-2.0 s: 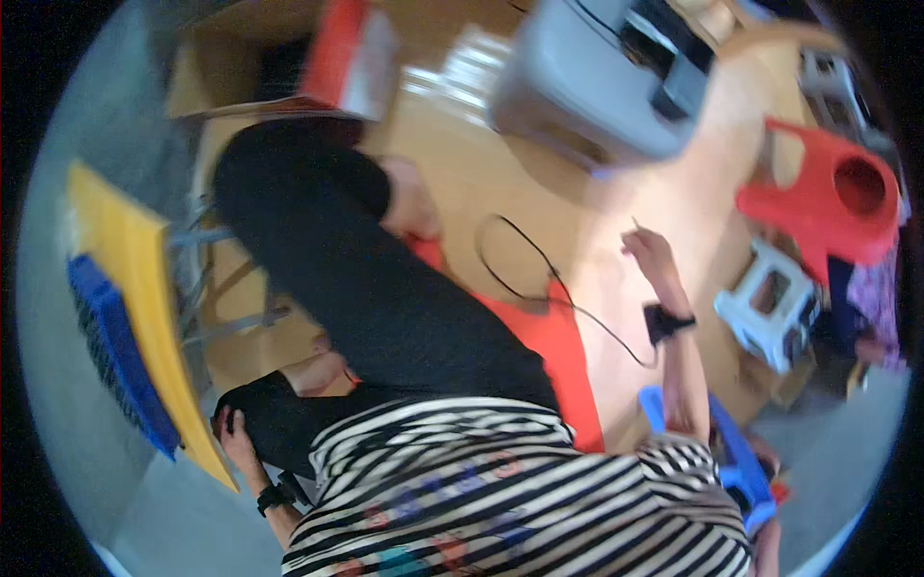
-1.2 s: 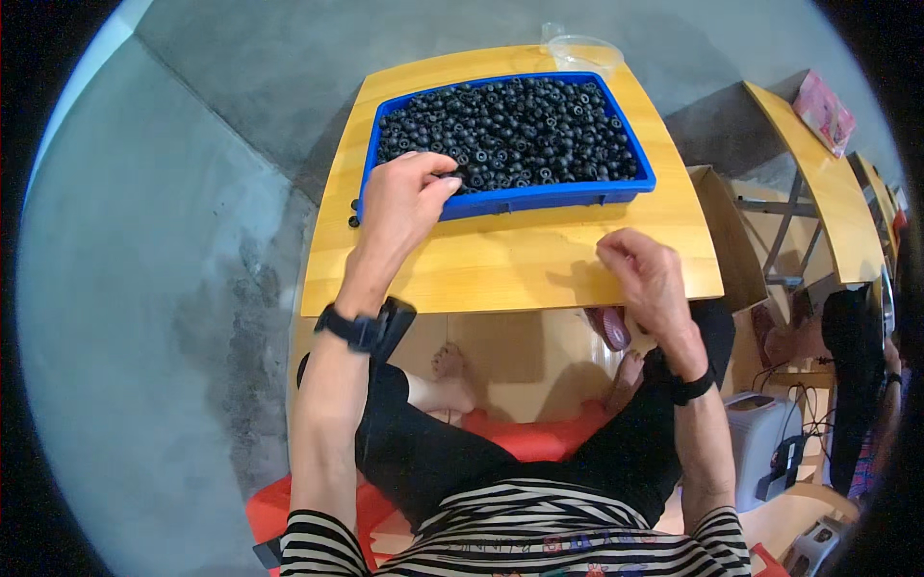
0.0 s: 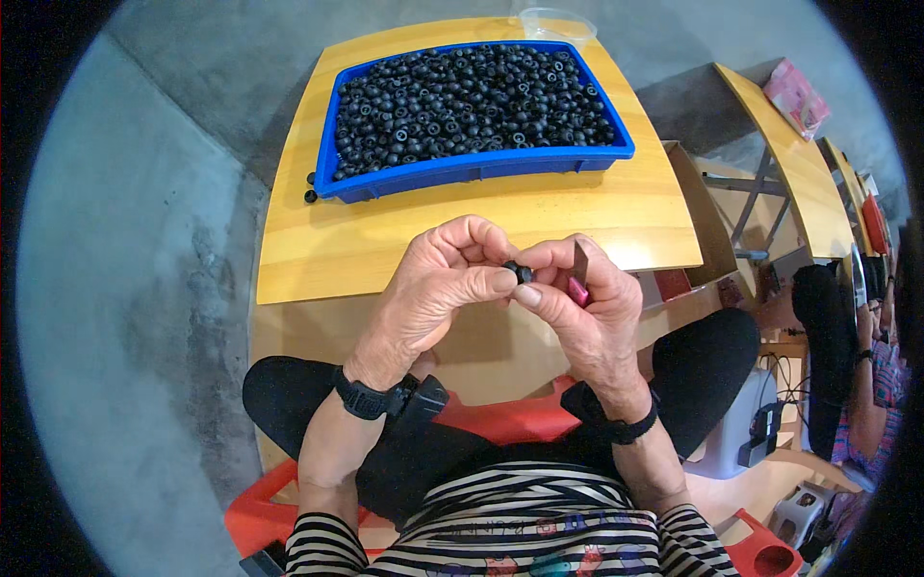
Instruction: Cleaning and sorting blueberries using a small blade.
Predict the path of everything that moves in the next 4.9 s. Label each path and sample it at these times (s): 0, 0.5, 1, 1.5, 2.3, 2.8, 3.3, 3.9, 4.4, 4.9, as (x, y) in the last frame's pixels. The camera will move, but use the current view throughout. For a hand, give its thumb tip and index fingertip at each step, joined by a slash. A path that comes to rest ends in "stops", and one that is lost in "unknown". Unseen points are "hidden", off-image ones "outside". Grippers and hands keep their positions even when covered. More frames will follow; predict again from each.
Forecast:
small knife with pink handle: (579, 278) (606, 279) (602, 294) (604, 298) (607, 293) (551, 320) (548, 324) (541, 319) (567, 308) (571, 307)
small round black berry-like piece: (518, 273) (544, 279) (539, 292) (545, 311) (536, 298) (524, 298) (528, 306) (525, 315) (525, 312) (532, 321)
left hand: (508, 276)/(505, 253) (543, 301)/(541, 261) (545, 312)/(540, 277) (556, 336)/(560, 297) (533, 306)/(534, 279) (513, 300)/(527, 279) (511, 304)/(522, 286) (514, 312)/(515, 303) (512, 308)/(514, 302) (521, 314)/(522, 310)
right hand: (520, 293)/(527, 260) (557, 287)/(552, 269) (555, 298)/(553, 284) (562, 313)/(550, 301) (565, 305)/(549, 293) (555, 335)/(561, 302) (544, 339)/(555, 314) (548, 325)/(553, 314) (559, 327)/(556, 315) (544, 322)/(545, 320)

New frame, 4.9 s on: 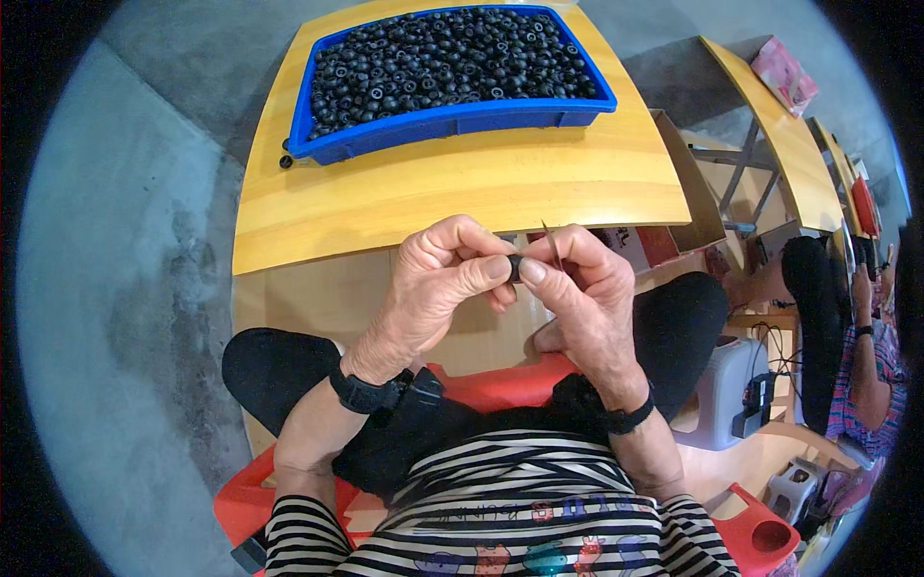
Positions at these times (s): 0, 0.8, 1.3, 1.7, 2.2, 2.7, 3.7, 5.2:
small knife with pink handle: (556, 252) (528, 280) (528, 278) (525, 276) (547, 265) (570, 253) (626, 249) (698, 240)
small round black berry-like piece: (514, 268) (511, 261) (511, 263) (510, 265) (518, 273) (521, 273) (577, 284) hidden
right hand: (527, 268)/(528, 268) (529, 292)/(536, 276) (528, 289)/(535, 276) (532, 280)/(535, 279) (554, 269)/(542, 275) (535, 268)/(533, 268) (600, 241)/(574, 254) (647, 237)/(645, 199)

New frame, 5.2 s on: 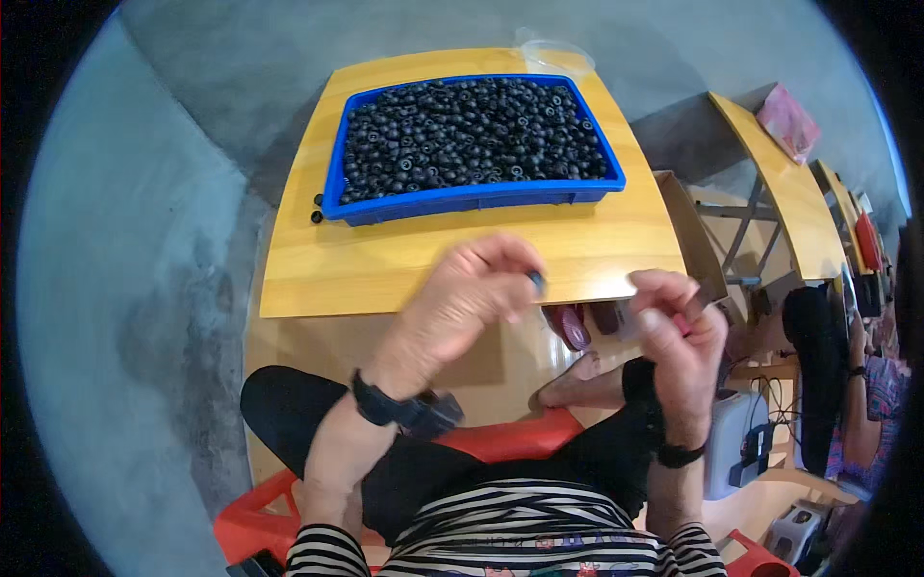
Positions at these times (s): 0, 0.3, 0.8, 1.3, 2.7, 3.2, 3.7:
small knife with pink handle: (687, 316) (619, 349) (648, 353) (629, 341) (617, 325) (588, 367) (582, 366)
small round black berry-like piece: (534, 280) (568, 334) (578, 355) (570, 341) (589, 371) (568, 347) hidden
left hand: (527, 287)/(538, 268) (554, 323)/(578, 315) (563, 343)/(573, 332) (549, 335)/(568, 321) (569, 361)/(578, 358) (549, 338)/(561, 334) unknown
right hand: (642, 313)/(642, 279) (559, 353)/(569, 306) (582, 356)/(583, 327) (625, 355)/(593, 328) (617, 333)/(617, 318) (580, 378)/(590, 357) (574, 376)/(590, 359)

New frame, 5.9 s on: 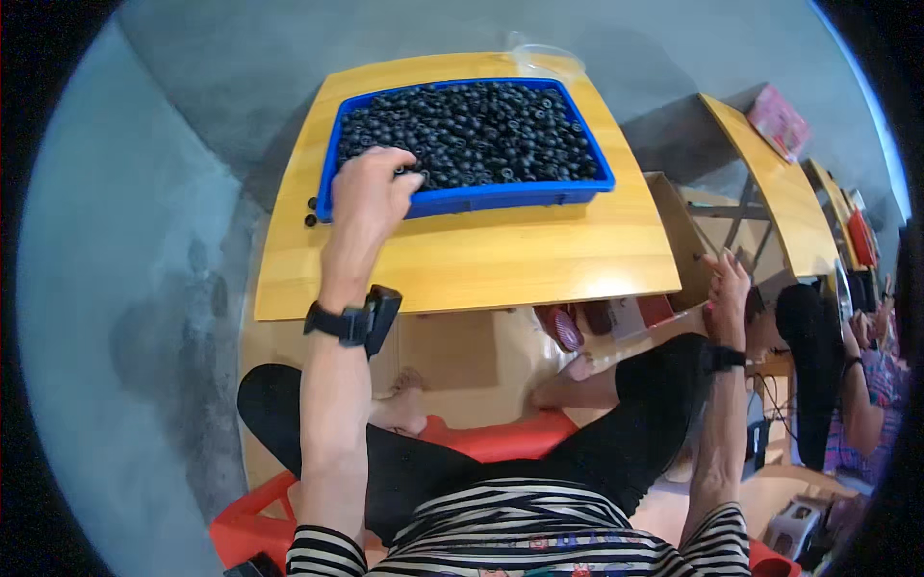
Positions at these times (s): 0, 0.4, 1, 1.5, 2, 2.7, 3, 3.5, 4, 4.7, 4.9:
small knife with pink handle: (710, 252) (715, 304) (599, 332) (584, 357) (613, 359) (637, 340) (595, 368) (581, 377) (586, 360) (591, 340) (609, 367)
small round black berry-like piece: hidden hidden (426, 191) (542, 334) (562, 350) (564, 356) (564, 356) (568, 362) (570, 363) (578, 393) (561, 361)
left hand: (411, 176)/(406, 160) (419, 168)/(416, 160) (423, 173)/(427, 177) (537, 318)/(550, 319) (552, 348)/(562, 337) (552, 347)/(567, 345) (548, 345)/(562, 344) (554, 351)/(566, 349) (555, 351)/(567, 352) (570, 385)/(573, 382) (554, 350)/(555, 350)
right hand: (722, 251)/(715, 250) (698, 295)/(691, 285) (564, 341)/(557, 319) (536, 352)/(546, 312) (562, 364)/(570, 335) (606, 350)/(601, 328) (604, 386)/(597, 358) (574, 386)/(587, 367) unknown

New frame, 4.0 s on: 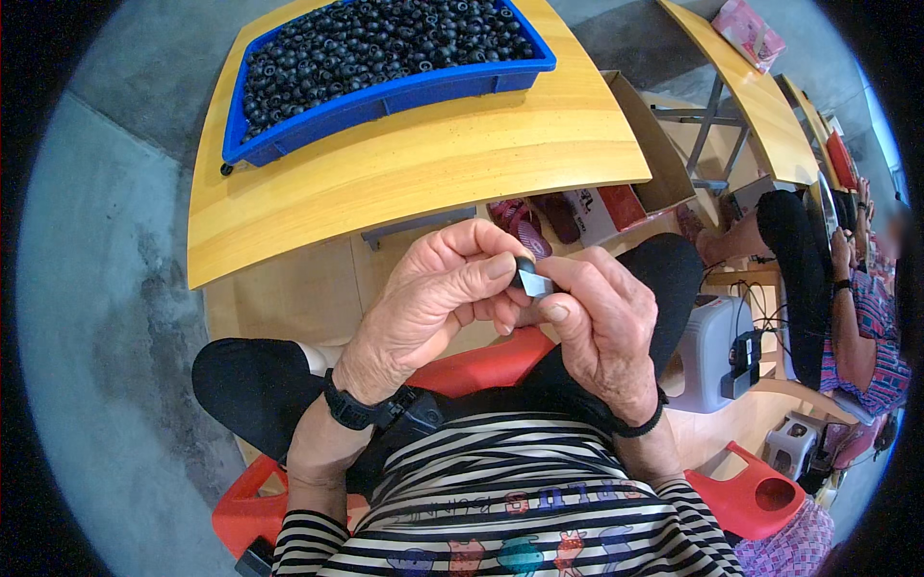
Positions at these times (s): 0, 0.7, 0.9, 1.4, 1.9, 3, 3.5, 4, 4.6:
small knife with pink handle: (546, 266) (551, 242) (576, 272) (581, 269) (588, 254) (541, 289) (578, 263) (581, 257) (707, 216)
small round black berry-like piece: (523, 270) (538, 308) (513, 269) (532, 284) (526, 276) (529, 274) (533, 280) (541, 281) (681, 201)
left hand: (501, 256)/(519, 256) (525, 298)/(531, 294) (500, 256)/(505, 257) (519, 274)/(523, 266) (508, 264)/(515, 262) (508, 260)/(516, 264) (523, 271)/(520, 271) (533, 276)/(532, 271) (395, 123)/(397, 113)

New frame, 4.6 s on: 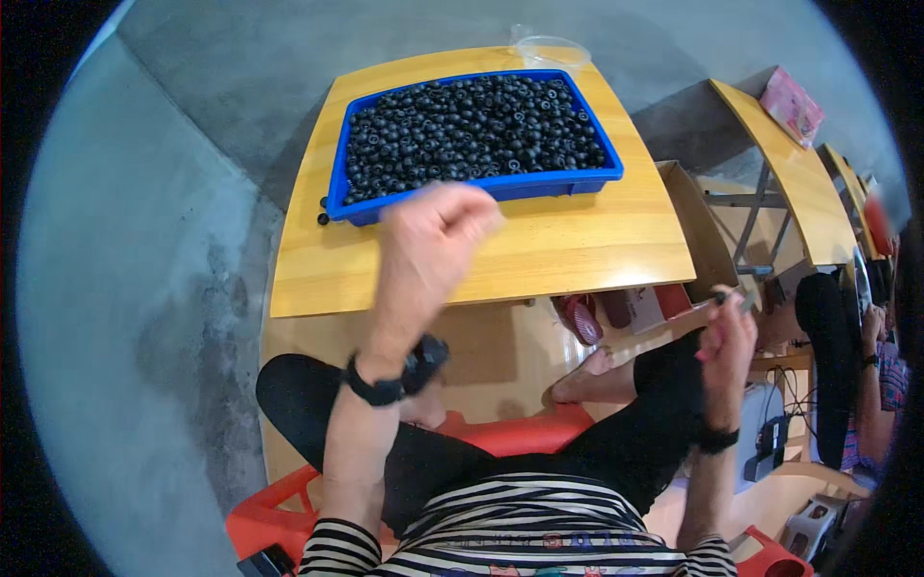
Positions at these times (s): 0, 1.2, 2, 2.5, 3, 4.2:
small knife with pink handle: (741, 310) (619, 357) (631, 351) (631, 355) (637, 343) (610, 383)
small round black berry-like piece: hidden (564, 334) (579, 346) (584, 349) (586, 354) (591, 348)
left hand: (488, 219)/(490, 210) (555, 336)/(558, 317) (572, 353)/(568, 326) (571, 349)/(578, 335) (570, 342)/(572, 340) (578, 336)/(584, 338)
right hand: (733, 294)/(719, 292) (560, 360)/(577, 316) (575, 363)/(584, 334) (579, 366)/(587, 336) (595, 347)/(588, 333) (605, 399)/(602, 360)

